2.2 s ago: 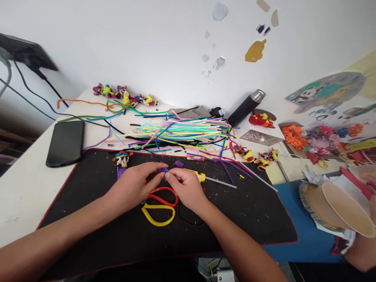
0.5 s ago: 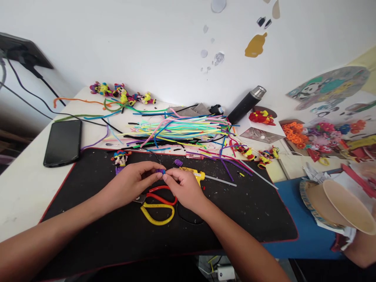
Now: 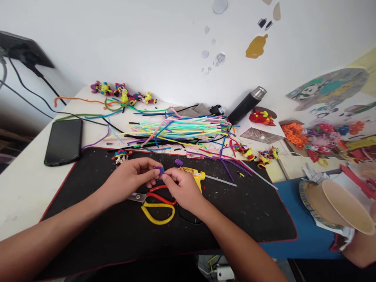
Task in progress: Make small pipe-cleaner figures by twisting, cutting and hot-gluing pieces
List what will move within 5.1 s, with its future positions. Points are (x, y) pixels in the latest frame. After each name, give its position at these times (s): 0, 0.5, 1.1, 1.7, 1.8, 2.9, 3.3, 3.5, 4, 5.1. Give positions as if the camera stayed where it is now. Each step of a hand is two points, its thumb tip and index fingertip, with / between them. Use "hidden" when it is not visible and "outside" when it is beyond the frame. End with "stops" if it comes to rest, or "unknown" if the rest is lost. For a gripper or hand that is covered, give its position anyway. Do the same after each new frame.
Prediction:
purple pipe-cleaner coil with tail: (161, 170) (160, 169) (161, 170) (163, 181) (163, 181) (161, 180) (161, 179) (161, 179) (159, 176) (158, 170)
left hand: (163, 170)/(162, 170) (161, 168)/(161, 168) (160, 170)/(160, 171) (163, 182)/(163, 185) (164, 184)/(161, 185) (164, 182)/(168, 180) (164, 180)/(166, 180) (163, 180)/(164, 181) (162, 177)/(161, 178) (162, 171)/(158, 170)
right hand: (162, 176)/(158, 182) (161, 178)/(158, 184) (165, 176)/(164, 184) (168, 174)/(166, 180) (168, 173)/(165, 180) (163, 178)/(169, 190) (163, 176)/(169, 188) (161, 177)/(167, 187) (160, 175)/(159, 185) (158, 175)/(155, 185)

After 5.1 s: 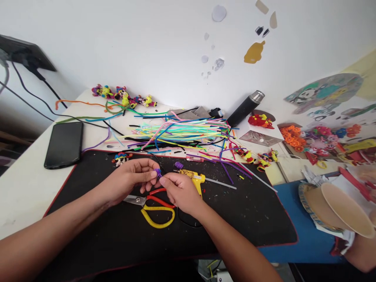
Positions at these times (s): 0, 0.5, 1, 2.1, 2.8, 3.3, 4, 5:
purple pipe-cleaner coil with tail: (158, 172) (154, 176) (151, 178) (155, 186) (156, 183) (154, 185) (157, 188) (158, 185)
left hand: (162, 174)/(158, 172) (157, 177)/(155, 176) (154, 181)/(151, 178) (157, 188)/(155, 192) (160, 184)/(157, 187) (159, 180)/(148, 194) (162, 189)/(153, 193) (166, 186)/(157, 190)
right hand: (159, 178)/(155, 188) (158, 182)/(154, 192) (157, 184)/(153, 193) (154, 189)/(157, 195) (156, 185)/(159, 192) (156, 188)/(153, 191) (161, 189)/(155, 190) (164, 185)/(159, 188)

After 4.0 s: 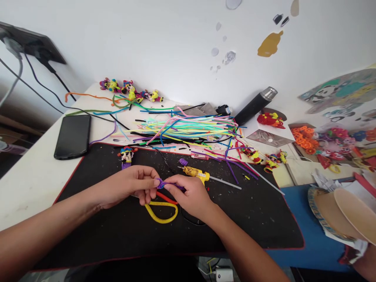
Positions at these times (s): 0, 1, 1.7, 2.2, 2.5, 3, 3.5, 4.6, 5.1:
purple pipe-cleaner coil with tail: (161, 184) (162, 181) (159, 178) (147, 169) (150, 174) (152, 183) (154, 178) (150, 168) (152, 165)
yellow hot glue gun: (198, 175) (198, 175) (198, 175) (198, 175) (198, 175) (196, 178) (208, 171) (199, 169) (203, 169)
left hand: (166, 185)/(158, 189) (170, 182)/(162, 186) (164, 177)/(159, 181) (154, 171)/(147, 174) (157, 176)/(150, 180) (161, 184)/(152, 188) (155, 178)/(152, 179) (146, 168)/(149, 166) (150, 166)/(151, 165)
right hand: (165, 185)/(159, 185) (168, 182)/(163, 184) (164, 185)/(159, 182) (189, 178)/(185, 184) (209, 185)/(208, 191) (197, 187)/(202, 192) (211, 177)/(206, 188) (197, 179)/(190, 188) (207, 177)/(189, 185)

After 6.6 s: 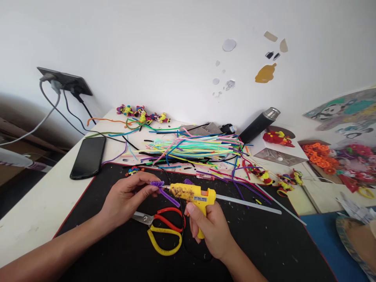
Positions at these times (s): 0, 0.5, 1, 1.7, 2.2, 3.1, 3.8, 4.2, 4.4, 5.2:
purple pipe-cleaner coil with tail: (158, 185) (159, 186) (159, 186) (160, 187) (161, 187) (159, 187) (157, 182) (160, 180) (162, 182) (170, 185)
yellow hot glue gun: (196, 195) (195, 197) (194, 198) (195, 199) (196, 199) (195, 200) (196, 201) (208, 197) (212, 198) (207, 203)
left hand: (157, 185)/(159, 185) (160, 186)/(160, 185) (159, 186)/(159, 185) (160, 186)/(161, 186) (160, 186)/(162, 186) (158, 187)/(160, 186) (162, 183)/(159, 182) (162, 179)/(160, 181) (165, 181)/(163, 183) (171, 184)/(169, 190)
right hand: (187, 201)/(185, 219) (187, 203)/(189, 228) (186, 203)/(188, 227) (187, 205)/(194, 237) (186, 206)/(195, 238) (185, 206)/(194, 235) (187, 206)/(186, 223) (202, 202)/(194, 214) (210, 199)/(200, 211) (205, 210)/(209, 228)

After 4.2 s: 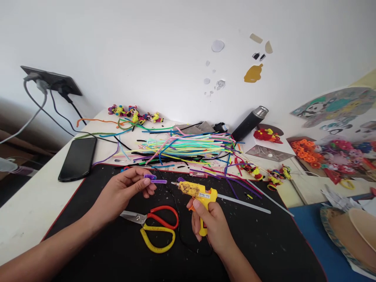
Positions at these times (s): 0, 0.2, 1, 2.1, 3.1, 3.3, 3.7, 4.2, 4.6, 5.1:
purple pipe-cleaner coil with tail: (152, 179) (154, 180) (162, 183) (172, 194) (170, 198) (170, 199) (170, 198) (169, 199) (167, 198) (164, 198)
yellow hot glue gun: (199, 193) (203, 194) (199, 199) (185, 230) stops
left hand: (153, 178)/(152, 180) (156, 180)/(155, 182) (162, 182)/(162, 188) (174, 193)/(169, 202) (170, 195)/(169, 202) (170, 197)/(168, 205) (170, 197)/(169, 203) (170, 198)/(173, 196) (167, 199)/(172, 197) (164, 201)/(170, 197)
right hand: (193, 199)/(187, 210) (201, 195)/(193, 207) (198, 206)/(202, 224) (177, 191)/(178, 195) (175, 189)/(179, 194) (174, 189)/(176, 196) (173, 189)/(176, 196) (172, 189)/(174, 197) (171, 187)/(172, 195) (166, 186)/(168, 197)

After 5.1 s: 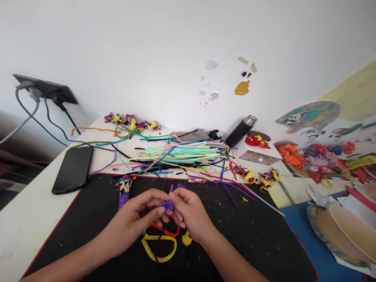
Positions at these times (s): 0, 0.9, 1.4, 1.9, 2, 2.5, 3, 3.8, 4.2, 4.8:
purple pipe-cleaner coil with tail: (167, 204) (165, 198) (167, 197) (168, 199) (167, 198) (167, 199) (168, 198) stops
left hand: (168, 207)/(173, 203) (165, 199)/(168, 197) (168, 198)/(170, 198) (168, 203)/(173, 194) (168, 203)/(173, 196) (167, 201)/(172, 200) (172, 199)/(172, 199) (176, 196)/(172, 197) stops
right hand: (169, 192)/(170, 204) (170, 195)/(168, 200) (170, 196)/(172, 203) (171, 197)/(173, 205) (171, 196)/(173, 204) (170, 197)/(173, 204) (172, 195)/(173, 204) (171, 197)/(172, 200) (170, 196)/(173, 202) (168, 200)/(170, 204)

